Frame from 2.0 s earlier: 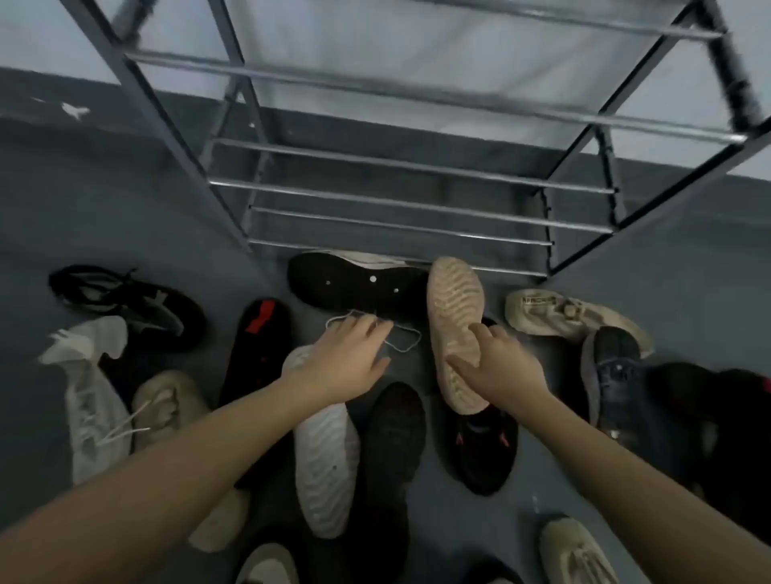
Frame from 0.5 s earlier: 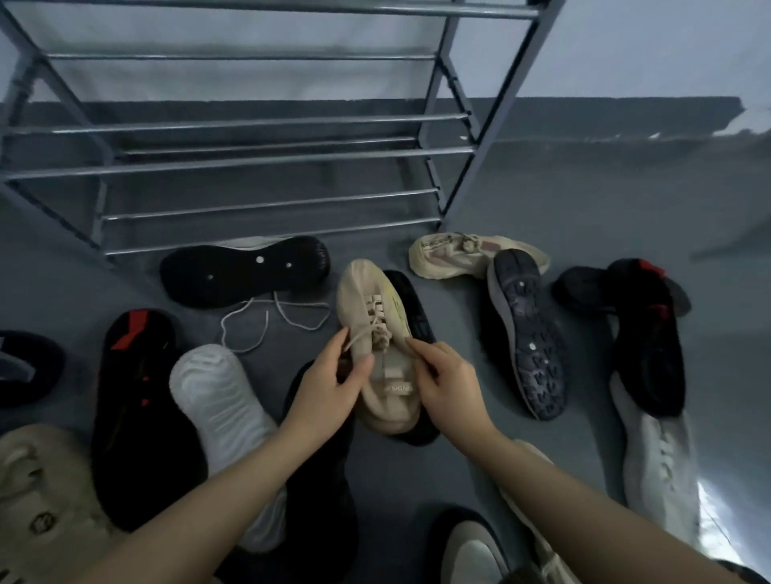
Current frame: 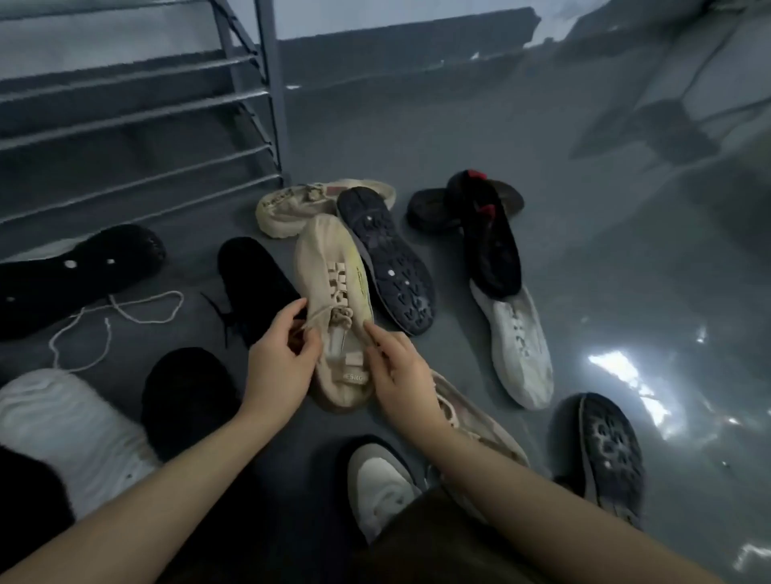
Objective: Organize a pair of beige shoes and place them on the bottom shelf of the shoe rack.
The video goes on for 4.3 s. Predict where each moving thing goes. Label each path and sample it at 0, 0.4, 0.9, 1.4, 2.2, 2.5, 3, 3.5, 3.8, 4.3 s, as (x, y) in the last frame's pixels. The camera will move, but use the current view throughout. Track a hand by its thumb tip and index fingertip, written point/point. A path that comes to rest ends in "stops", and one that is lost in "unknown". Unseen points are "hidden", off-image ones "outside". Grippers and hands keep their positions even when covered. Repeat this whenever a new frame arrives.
beige sneaker: (334, 311) (361, 268) (377, 245) (353, 287) outside outside outside outside outside outside
black sneaker with red accents: (485, 235) (485, 235) (469, 231) (435, 260) hidden hidden hidden hidden (294, 337) (294, 337)
left hand: (317, 327)/(309, 296) (333, 294)/(325, 265) (345, 274)/(336, 252) (317, 309)/(310, 284) outside outside outside outside outside outside
right hand: (369, 347)/(367, 318) (440, 275)/(457, 251) (453, 270)/(448, 244) (402, 311)/(407, 291) outside outside outside (83, 396)/(66, 389) (57, 396)/(36, 333) outside

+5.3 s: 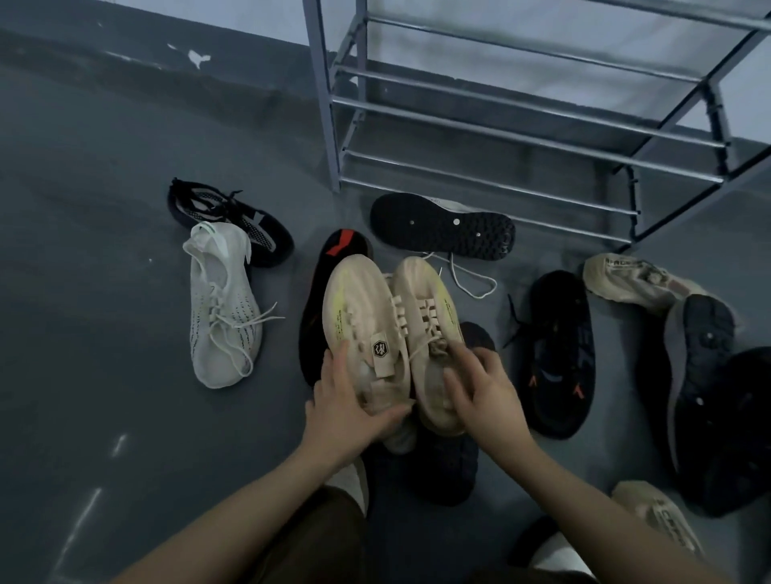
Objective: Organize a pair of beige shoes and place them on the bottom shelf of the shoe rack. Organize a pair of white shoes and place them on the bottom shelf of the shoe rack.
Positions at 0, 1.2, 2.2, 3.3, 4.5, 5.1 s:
beige sneaker: (431, 341) (475, 175) (437, 141) (437, 147) (440, 155) (439, 157)
beige sneaker: (366, 337) (404, 173) (393, 136) (391, 139) stops
white knit sneaker with black sole: (442, 226) (442, 226) (442, 226) (442, 226) (442, 226) (430, 258)
left hand: (411, 404)/(346, 335) (413, 210)/(393, 173) (395, 172)/(383, 140) (402, 197)/(394, 158) (398, 188)/(386, 165) (434, 289)/(427, 253)
right hand: (442, 371)/(450, 338) (450, 219)/(483, 179) (410, 178)/(448, 149) (418, 195)/(441, 162) (426, 202)/(442, 169) (456, 312)/(462, 263)

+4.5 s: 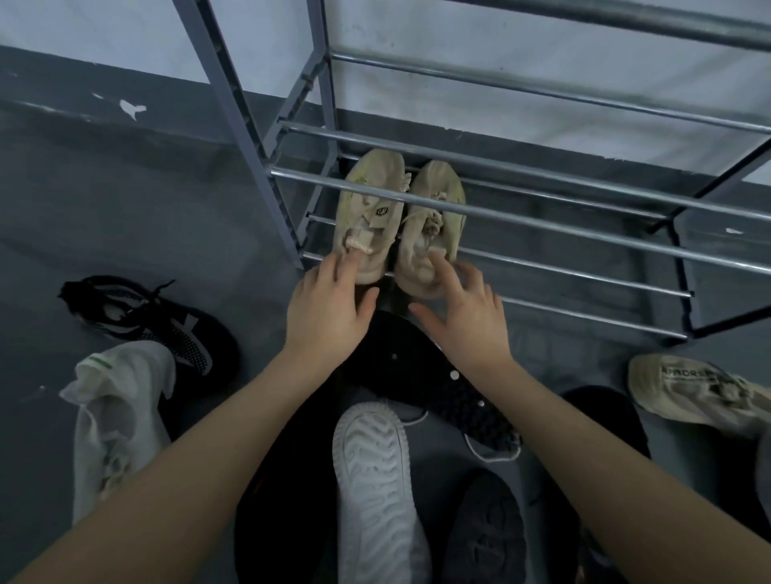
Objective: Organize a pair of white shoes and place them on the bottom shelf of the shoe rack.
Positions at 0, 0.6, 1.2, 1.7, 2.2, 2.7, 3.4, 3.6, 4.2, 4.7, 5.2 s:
white knit sneaker with black sole: (431, 380) (427, 369) (457, 444) (444, 452) (293, 503) (191, 453) outside outside outside outside (128, 522)
white knit sneaker with black sole: (118, 427) (118, 427) (118, 427) (118, 427) (118, 427) (165, 437) (138, 432) (229, 507) (241, 475) (143, 472) (139, 491)
left hand: (373, 288)/(356, 254) (429, 431)/(417, 374) (446, 466)/(419, 406) (435, 495)/(420, 437) (303, 532)/(290, 461) (94, 473)/(53, 441) outside/(18, 499) (135, 524)/(141, 505) (211, 550)/(105, 531) (90, 536)/outside (122, 525)/(87, 504)
right hand: (413, 303)/(433, 255) (461, 449)/(465, 379) (494, 468)/(487, 436) (478, 466)/(481, 443) (396, 489)/(382, 453) (287, 452)/(275, 420) (87, 525)/(96, 434) (174, 519)/(199, 462) (277, 471)/(286, 457) (174, 504)/(173, 486) (216, 532)/(249, 439)

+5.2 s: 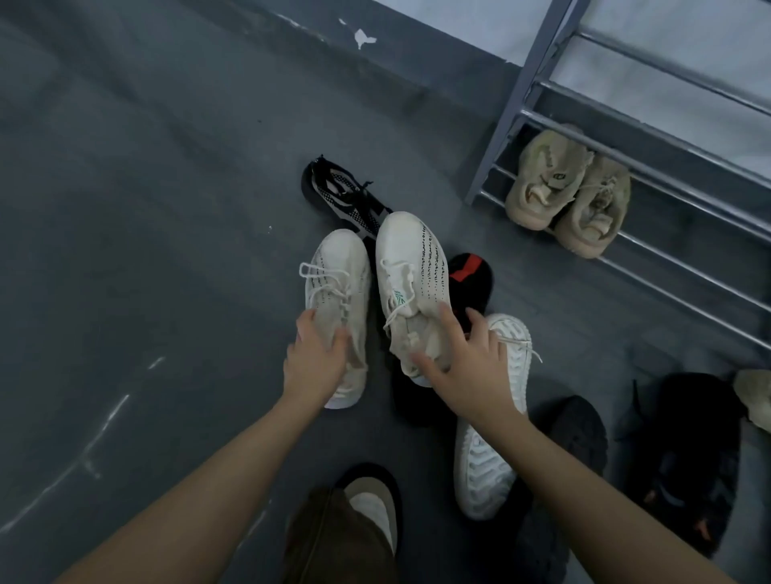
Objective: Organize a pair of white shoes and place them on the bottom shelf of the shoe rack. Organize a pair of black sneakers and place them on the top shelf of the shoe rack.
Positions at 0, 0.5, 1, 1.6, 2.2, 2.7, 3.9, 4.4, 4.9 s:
white knit sneaker with black sole: (414, 297) (416, 296) (600, 299) outside (744, 268) (748, 259) (733, 266) stops
white knit sneaker with black sole: (336, 315) (338, 311) (482, 259) (681, 250) (668, 242) (677, 234) (667, 235) stops
black sneaker with gray pattern: (557, 482) (557, 482) (557, 482) (557, 482) (557, 482) (557, 482) (557, 482) (557, 482) (619, 511)
left hand: (345, 323)/(313, 306) (371, 377)/(329, 310) (513, 358)/(483, 276) (689, 312)/(697, 247) (663, 305)/(691, 243) (668, 295)/(710, 235) (674, 321)/(663, 282) (556, 454)/(539, 414) (570, 468)/(572, 426)
right hand: (412, 348)/(441, 300) (403, 368)/(430, 299) (540, 369)/(594, 308) (708, 327)/(770, 307) (674, 303)/(737, 278) (691, 293)/(743, 264) (697, 343)/(718, 319) (569, 465)/(599, 436) (606, 507)/(623, 458)

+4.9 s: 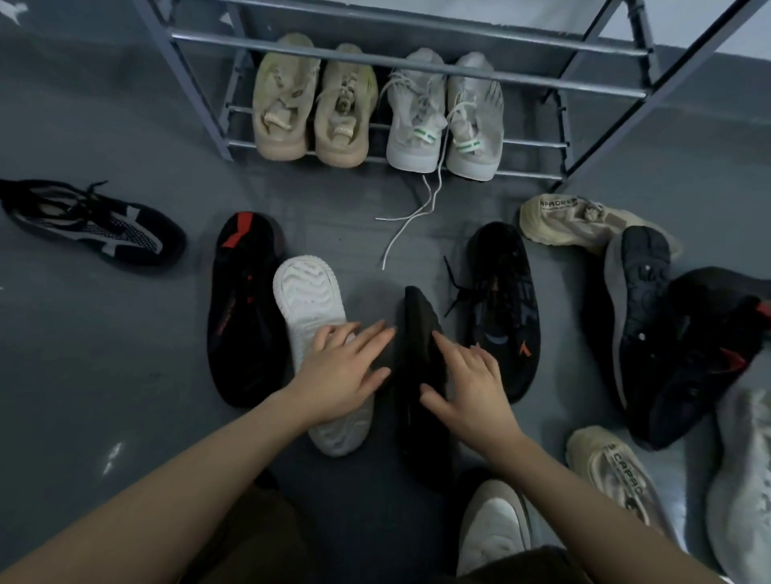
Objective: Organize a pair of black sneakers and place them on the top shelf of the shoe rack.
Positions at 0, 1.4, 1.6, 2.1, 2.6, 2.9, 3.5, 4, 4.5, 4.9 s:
black sneaker with gray pattern: (423, 383) (533, 337) (547, 349) (529, 329) (524, 315) (553, 305) (627, 283) (623, 288) stops
black sneaker with green stripes: (636, 313) (636, 313) (636, 313) (630, 300) (611, 316) (628, 358) stops
dark sneaker with orange marks: (717, 291) (717, 291) (717, 291) (717, 291) (717, 291) (717, 291) (726, 315) (746, 333) (755, 334) (770, 313)
left hand: (388, 367)/(391, 327) (559, 327)/(551, 287) (583, 338)/(575, 301) (559, 318)/(549, 285) (549, 306)/(540, 271) (586, 293)/(584, 256) (666, 258)/(662, 233) (664, 265)/(655, 241) stops
right hand: (423, 384)/(435, 332) (624, 366)/(658, 343) (635, 396)/(688, 366) (613, 376)/(650, 340) (636, 361)/(648, 331) (616, 306)/(636, 281) (718, 261)/(736, 248) (715, 289)/(747, 287) (723, 289)/(755, 276) (740, 300)/(770, 291)

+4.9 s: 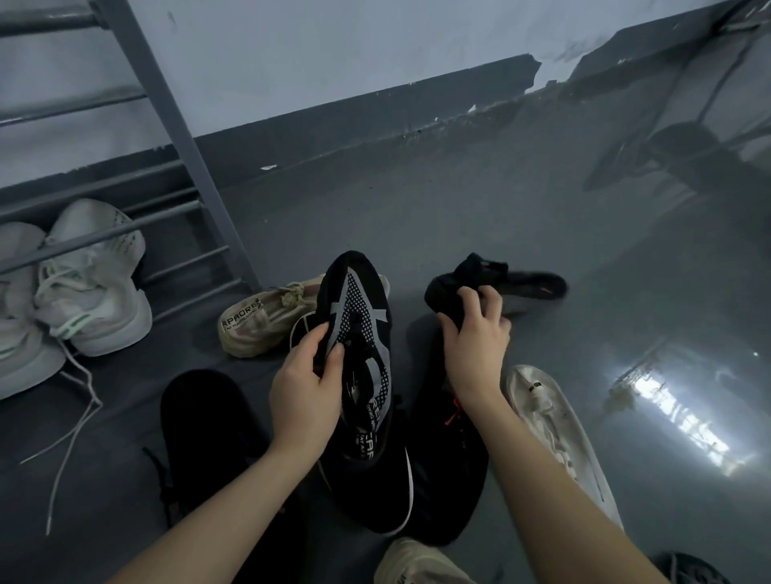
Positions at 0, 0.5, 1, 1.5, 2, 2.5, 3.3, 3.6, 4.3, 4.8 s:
black sneaker with gray pattern: (355, 359) (250, 430) (316, 510) (489, 583) (575, 563) (516, 493) outside outside outside outside
dark sneaker with orange marks: (496, 287) (350, 336) (351, 317) stops
black sneaker with green stripes: (696, 571) (696, 571) (696, 571) (696, 571) outside (617, 535) (450, 459) stops
left hand: (340, 346)/(329, 320) (221, 426)/(216, 395) (285, 503)/(276, 465) (465, 561)/(459, 519) (564, 547)/(559, 508) (501, 484)/(495, 447) (127, 582)/(113, 547) outside outside outside
right hand: (443, 315)/(459, 293) (355, 433)/(358, 400) (379, 546)/(391, 488) outside/(544, 547) outside/(723, 583) (702, 474)/(704, 426) (177, 573)/(209, 468) outside outside outside

